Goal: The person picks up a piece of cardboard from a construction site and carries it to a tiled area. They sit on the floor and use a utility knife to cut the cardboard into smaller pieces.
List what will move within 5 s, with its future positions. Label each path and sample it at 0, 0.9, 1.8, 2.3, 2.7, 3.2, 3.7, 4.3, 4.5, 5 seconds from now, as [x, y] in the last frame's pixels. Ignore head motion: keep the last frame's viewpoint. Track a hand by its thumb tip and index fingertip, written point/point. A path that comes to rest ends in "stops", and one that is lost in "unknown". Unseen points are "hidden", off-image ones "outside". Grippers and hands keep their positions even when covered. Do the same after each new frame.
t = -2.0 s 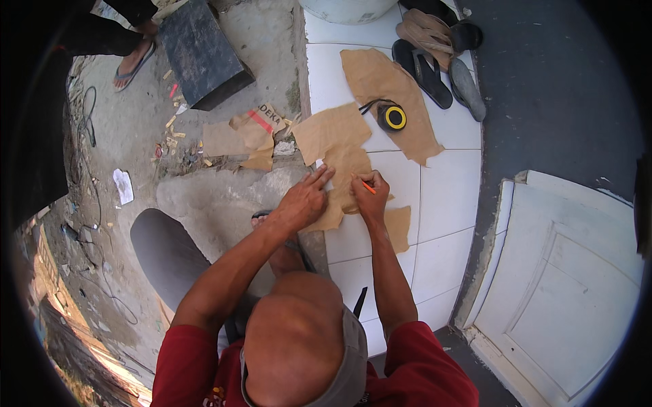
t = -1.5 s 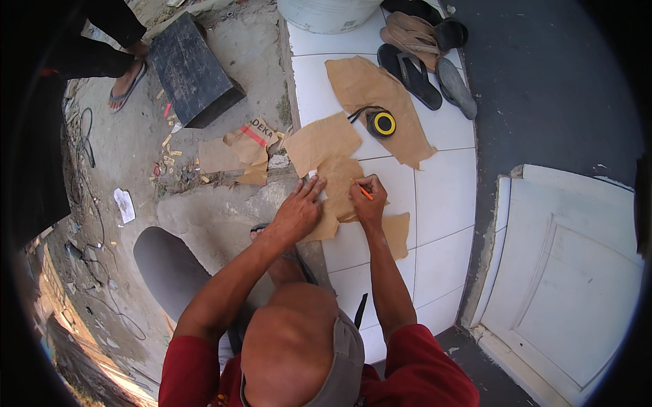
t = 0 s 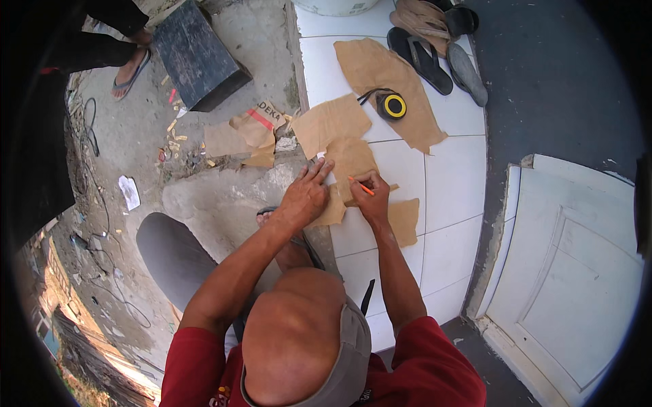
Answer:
orange pencil: [366, 188] [365, 190] [372, 188] [371, 186] [388, 190] [383, 180] [469, 164] [369, 179] [369, 164] [364, 170]
brown cardboard piece with pointed tip: [352, 165] [352, 165] [352, 165] [352, 165] [352, 165] [354, 165] [443, 140] stops
tapered brown cardboard piece: [331, 209] [331, 209] [331, 209] [331, 209] [331, 209] [330, 208] [308, 201] [336, 202] [348, 188] [344, 171]
left hand: [325, 195]/[321, 190] [324, 195]/[319, 192] [324, 196]/[319, 192] [324, 195]/[319, 192] [322, 195]/[318, 192] [322, 198]/[314, 197] [300, 182]/[307, 184] [326, 186]/[328, 190] [328, 193]/[324, 182] [329, 199]/[340, 181]
right hand: [352, 183]/[356, 184] [351, 183]/[358, 188] [358, 180]/[364, 185] [357, 179]/[363, 185] [377, 176]/[378, 178] [374, 171]/[380, 168] [461, 154]/[465, 158] [355, 166]/[352, 169] [356, 156]/[357, 156] [364, 172]/[356, 165]

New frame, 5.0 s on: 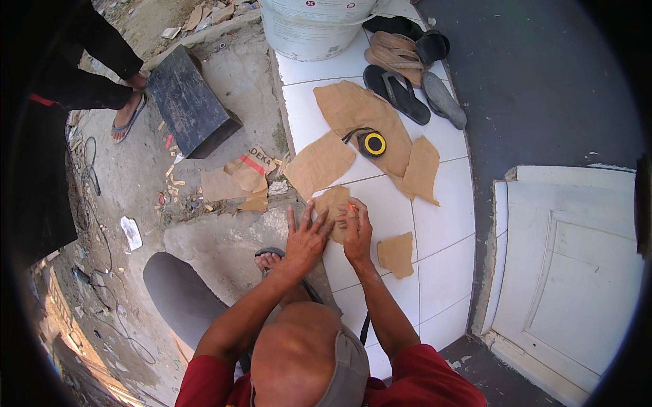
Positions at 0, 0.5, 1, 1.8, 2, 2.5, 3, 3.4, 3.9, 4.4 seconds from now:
orange pencil: [352, 208] [356, 222] [348, 220] [346, 215] [345, 216] [345, 216] [343, 215] [348, 219] stops
right hand: [353, 209]/[345, 203] [345, 210]/[348, 212] [335, 212]/[338, 213] [335, 208]/[338, 210] [333, 209]/[335, 210] [331, 210]/[335, 211] [331, 209]/[334, 211] [335, 211]/[340, 214] [337, 207]/[340, 208] [338, 207]/[342, 209]

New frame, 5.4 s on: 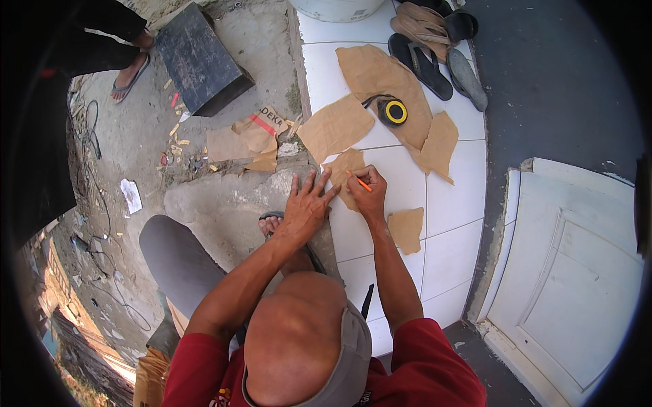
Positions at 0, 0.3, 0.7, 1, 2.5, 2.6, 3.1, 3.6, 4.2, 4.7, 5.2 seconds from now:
orange pencil: [363, 183] [362, 183] [363, 184] [363, 185] [362, 195] [362, 195] [362, 196] [361, 195] [367, 193] [365, 196] [373, 197]
right hand: [350, 175]/[353, 178] [349, 175]/[353, 178] [349, 175]/[354, 179] [350, 176]/[353, 178] [349, 184]/[354, 188] [349, 184]/[354, 188] [348, 186]/[353, 190] [346, 185]/[351, 190] [352, 182]/[356, 186] [353, 183]/[357, 189] [358, 196]/[373, 182]

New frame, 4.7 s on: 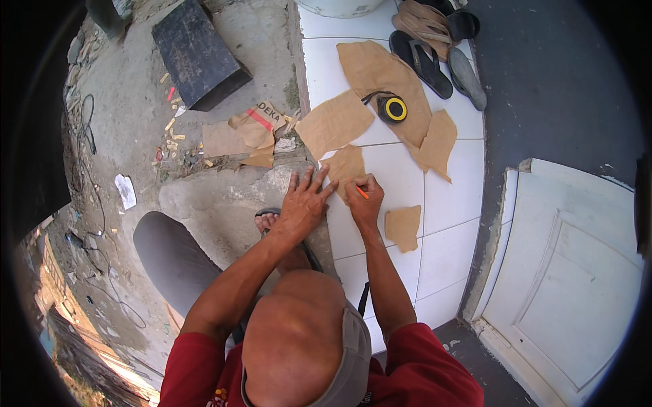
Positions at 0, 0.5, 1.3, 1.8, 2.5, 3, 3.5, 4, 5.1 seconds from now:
orange pencil: [362, 192] [369, 194] [457, 180] [399, 181] [442, 150] [448, 180] [439, 200] [365, 188] [371, 184]
tapered brown cardboard piece: [345, 168] [345, 168] [452, 152] [437, 132] hidden hidden hidden hidden hidden
rectangular brown cardboard piece: [334, 124] [334, 124] [334, 124] [327, 147] [405, 133] [409, 155] stops
brown cardboard piece with DEKA print: [257, 121] [257, 121] [257, 121] [257, 121] [257, 121] [255, 128] [243, 86] [338, 188] [330, 189]
left hand: [322, 206]/[335, 181] [319, 207]/[331, 182] [311, 135]/[292, 127] [316, 156]/[316, 151] [236, 134]/[233, 134] [235, 128]/[235, 130] [228, 117]/[227, 113] [331, 227]/[336, 201] [316, 166]/[317, 167]
right hand: [349, 179]/[353, 185] [354, 192]/[370, 179] [446, 166]/[446, 171] [383, 172]/[403, 168] [425, 144]/[446, 140] [430, 169]/[457, 172] [419, 191]/[443, 190] [345, 189]/[362, 175] [346, 190]/[366, 179]

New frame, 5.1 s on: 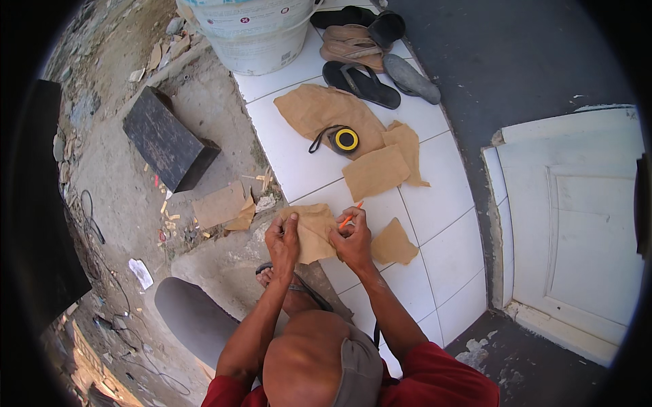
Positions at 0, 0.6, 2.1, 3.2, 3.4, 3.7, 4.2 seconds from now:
orange pencil: [349, 216] [345, 217] [325, 213] [332, 215] [333, 213] [331, 221] [331, 222]
brown cardboard piece with DEKA print: [311, 232] [317, 217] stops
left hand: [293, 215]/[296, 215] [299, 217]/[290, 203] [309, 233]/[303, 210] [311, 234]/[304, 211] [312, 233]/[305, 209] [310, 233]/[304, 210] [311, 233]/[299, 206]
right hand: [328, 228]/[344, 212] [343, 223]/[341, 212] [320, 209]/[320, 202] [318, 213]/[320, 211] [319, 213]/[322, 212] [316, 219]/[321, 219] [317, 218]/[324, 220]

